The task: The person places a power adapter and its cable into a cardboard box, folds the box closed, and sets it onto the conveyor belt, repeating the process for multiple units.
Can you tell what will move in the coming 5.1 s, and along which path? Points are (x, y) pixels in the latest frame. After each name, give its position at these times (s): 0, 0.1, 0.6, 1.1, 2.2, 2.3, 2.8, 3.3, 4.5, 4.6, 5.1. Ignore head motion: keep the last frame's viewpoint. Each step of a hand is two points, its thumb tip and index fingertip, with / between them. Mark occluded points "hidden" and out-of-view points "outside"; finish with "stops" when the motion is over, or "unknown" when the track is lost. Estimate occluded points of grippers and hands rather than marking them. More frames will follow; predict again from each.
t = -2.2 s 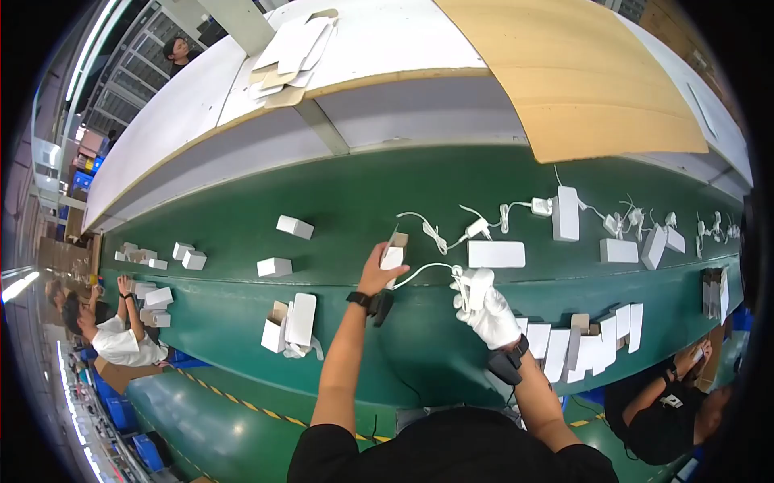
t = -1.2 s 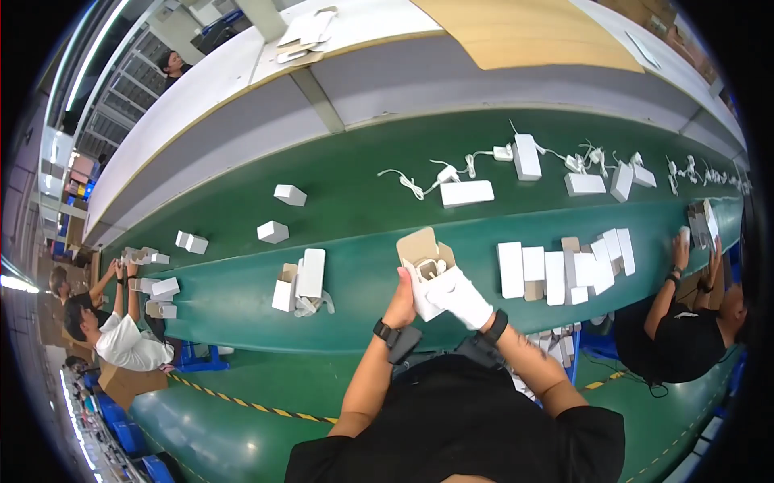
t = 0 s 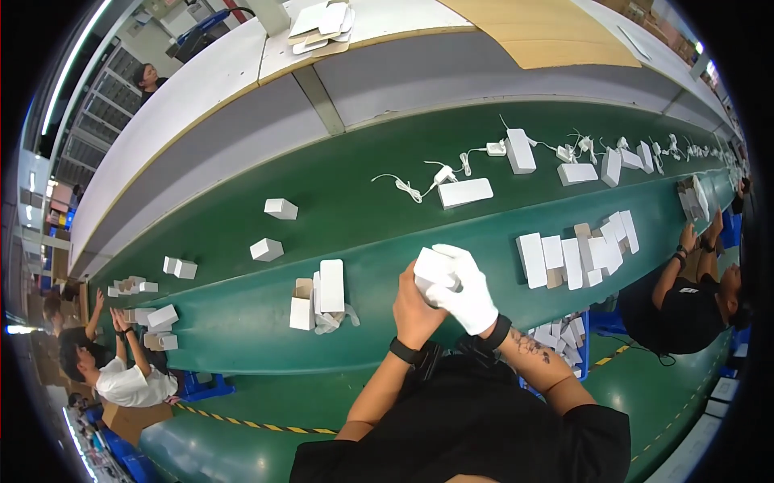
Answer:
small white cardboard box: (434, 273) (432, 283) (403, 275) (366, 205) (388, 224) (381, 225) (311, 200) (291, 205) stops
small white cardboard box: (466, 192) (466, 192) (466, 192) (466, 192) (466, 192) (466, 192) (466, 192) (466, 192) (466, 192) (466, 192) (428, 257)
white power adapter with cable: (443, 175) (443, 175) (443, 175) (443, 175) (443, 175) (443, 175) (407, 195) (439, 254) (437, 238) (453, 235) (450, 248)
left hand: (450, 297)/(417, 262) (443, 301)/(417, 264) (419, 293)/(397, 256) (394, 226)/(365, 204) (409, 250)/(383, 226) (404, 242)/(378, 222) (323, 204)/(300, 186) (396, 212)/(417, 210) (416, 183)/(412, 176) (413, 182)/(397, 163) (448, 242)/(444, 202)
right hand: (435, 280)/(441, 251) (435, 280)/(435, 250) (417, 270)/(409, 246) (375, 202)/(369, 183) (396, 225)/(387, 208) (382, 238)/(374, 223) (393, 167)/(396, 165) (423, 231)/(411, 214) (439, 207)/(435, 200) (454, 195)/(449, 192) (462, 214)/(464, 206)

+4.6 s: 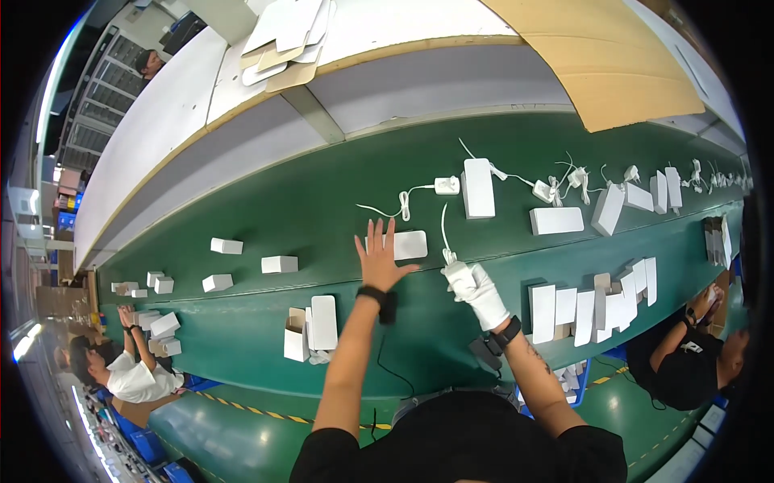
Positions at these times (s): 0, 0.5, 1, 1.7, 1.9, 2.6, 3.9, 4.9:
small white cardboard box: (402, 245) (435, 317) (431, 357) (433, 376) (432, 373) (437, 382) (449, 394) (443, 392)
white power adapter with cable: (458, 275) (458, 314) (437, 349) (441, 358) (442, 361) (435, 350) (454, 359) (435, 378)
left hand: (407, 252)/(390, 223) (435, 348)/(439, 296) (434, 376)/(439, 323) (424, 377)/(442, 334) (410, 370)/(439, 337) (432, 379)/(424, 351) (448, 397)/(416, 357) (450, 380)/(417, 371)
right hand: (452, 286)/(448, 275) (453, 333)/(458, 316) (457, 333)/(456, 321) (442, 378)/(446, 375) (451, 367)/(449, 358) (442, 374)/(454, 338) (444, 381)/(459, 343) (430, 400)/(438, 377)

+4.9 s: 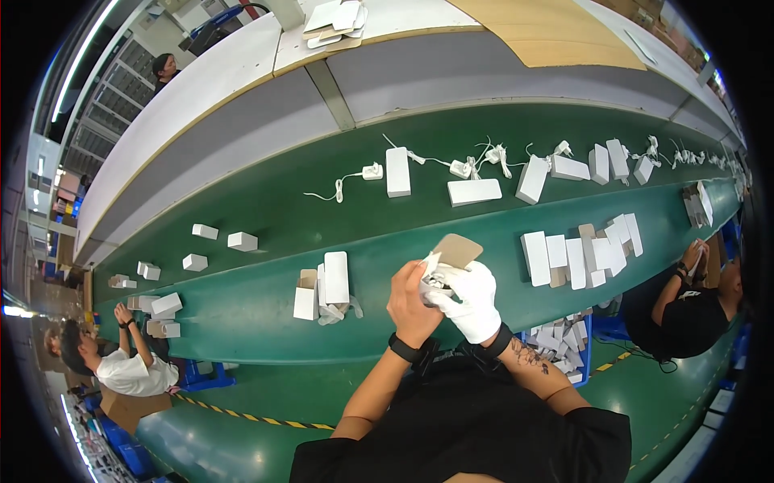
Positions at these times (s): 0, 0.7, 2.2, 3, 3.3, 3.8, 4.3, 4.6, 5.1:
small white cardboard box: (444, 275) (437, 290) (398, 261) (411, 277) (412, 277) (411, 278) (407, 279) (412, 288) (409, 288)
white power adapter with cable: (435, 280) hidden (393, 260) (406, 276) (409, 280) (405, 278) (401, 276) (408, 281) (414, 283)
left hand: (449, 288)/(418, 264) (455, 299)/(428, 259) (420, 281)/(372, 241) (427, 292)/(382, 257) (423, 290)/(385, 262) (421, 291)/(384, 262) (429, 301)/(378, 266) (388, 297)/(385, 274) (396, 289)/(403, 282)
right hand: (433, 298)/(438, 265) (438, 296)/(437, 263) (419, 245)/(420, 239) (428, 278)/(437, 271) (420, 273)/(424, 270) (408, 302)/(410, 288) (410, 295)/(418, 256) (420, 295)/(428, 256) (414, 302)/(412, 280)

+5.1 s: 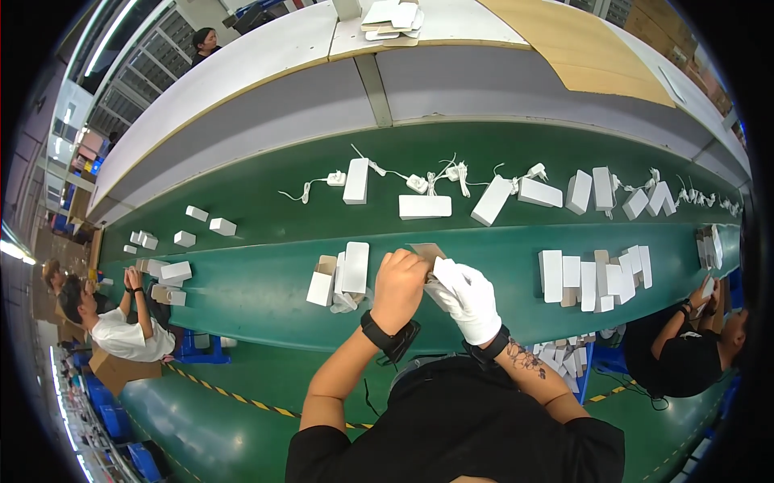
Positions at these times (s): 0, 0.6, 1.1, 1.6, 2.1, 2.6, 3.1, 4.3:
small white cardboard box: (435, 275) (448, 279) (443, 293) (449, 289) (466, 294) (451, 304) (435, 301) (223, 222)
white power adapter with cable: (441, 270) (450, 272) (443, 287) hidden hidden hidden hidden hidden
white power adapter with cable: (335, 179) (335, 179) (335, 179) (335, 179) (335, 179) (335, 179) (335, 179) (268, 196)
left hand: (422, 275)/(430, 269) (447, 299)/(436, 263) (448, 300)/(448, 270) (443, 285)/(437, 260) (475, 313)/(437, 259) (460, 322)/(428, 262) (454, 314)/(422, 260) (271, 241)/(291, 236)
right hand: (438, 289)/(440, 266) (458, 284)/(465, 259) (451, 289)/(454, 262) (446, 277)/(442, 259) (466, 273)/(459, 261) (459, 295)/(446, 268) (440, 307)/(427, 264) (288, 196)/(290, 189)

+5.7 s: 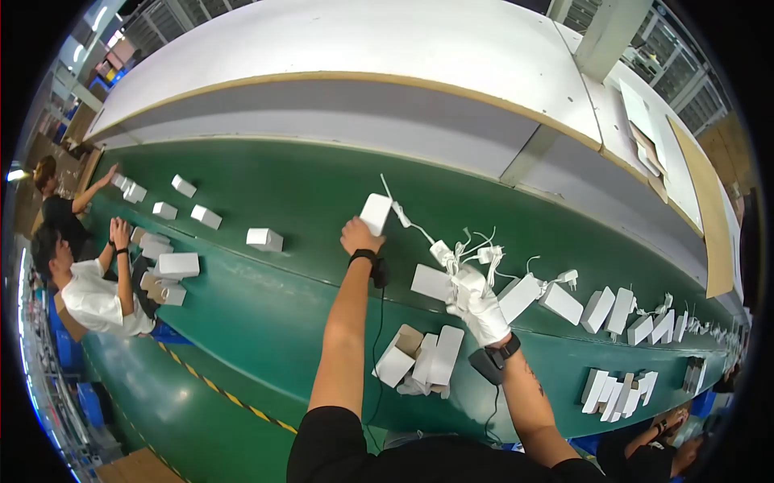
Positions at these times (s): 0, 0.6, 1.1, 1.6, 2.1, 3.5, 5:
small white cardboard box: (375, 214) (426, 309) (325, 239) (262, 225) stops
small white cardboard box: (432, 283) (432, 283) (432, 283) (432, 283) (432, 283) (419, 315) (310, 240)
white power adapter with cable: (462, 287) (366, 251) (324, 235) (324, 247) stops
white power adapter with cable: (443, 254) (443, 254) (420, 241) (441, 298) (454, 317) (447, 321) (305, 233)
white power adapter with cable: (489, 255) (489, 255) (489, 255) (489, 255) (489, 255) (489, 255) (468, 234)
left hand: (381, 234)/(353, 209) (421, 330)/(428, 289) (347, 249)/(325, 230) (369, 264)/(402, 259) (434, 294)/(474, 304) (410, 338)/(424, 292) (404, 233)/(401, 219)
right hand: (470, 293)/(461, 276) (447, 312)/(446, 302) (415, 239)/(429, 229) (444, 306)/(454, 282) (456, 323)/(463, 320) (448, 319)/(438, 312) (462, 225)/(457, 229)

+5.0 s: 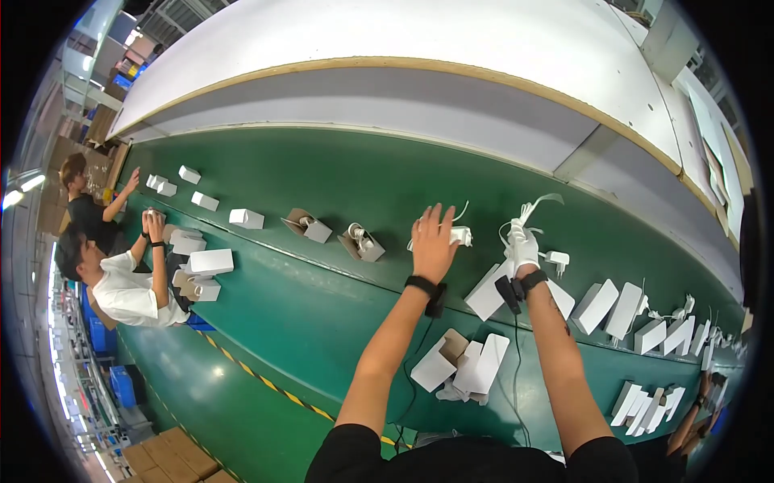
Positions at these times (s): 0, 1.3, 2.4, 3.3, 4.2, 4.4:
small white cardboard box: (438, 361) (438, 361) (454, 375) (454, 328) (370, 254) (370, 254)
white power adapter with cable: (518, 234) (498, 415) (497, 412) (459, 338) (366, 254) (366, 254)
white power adapter with cable: (460, 235) (490, 266) (490, 266) (490, 266) (568, 224) (570, 339)
left hand: (450, 237)/(447, 221) (452, 355)/(481, 340) (438, 369)/(450, 352) (439, 327)/(435, 300) (493, 314)/(510, 315) (512, 293)/(534, 294)
right hand: (512, 225)/(506, 229) (509, 392)/(498, 379) (492, 390)/(494, 370) (484, 331)/(476, 321) (554, 235)/(557, 224) (559, 340)/(560, 314)

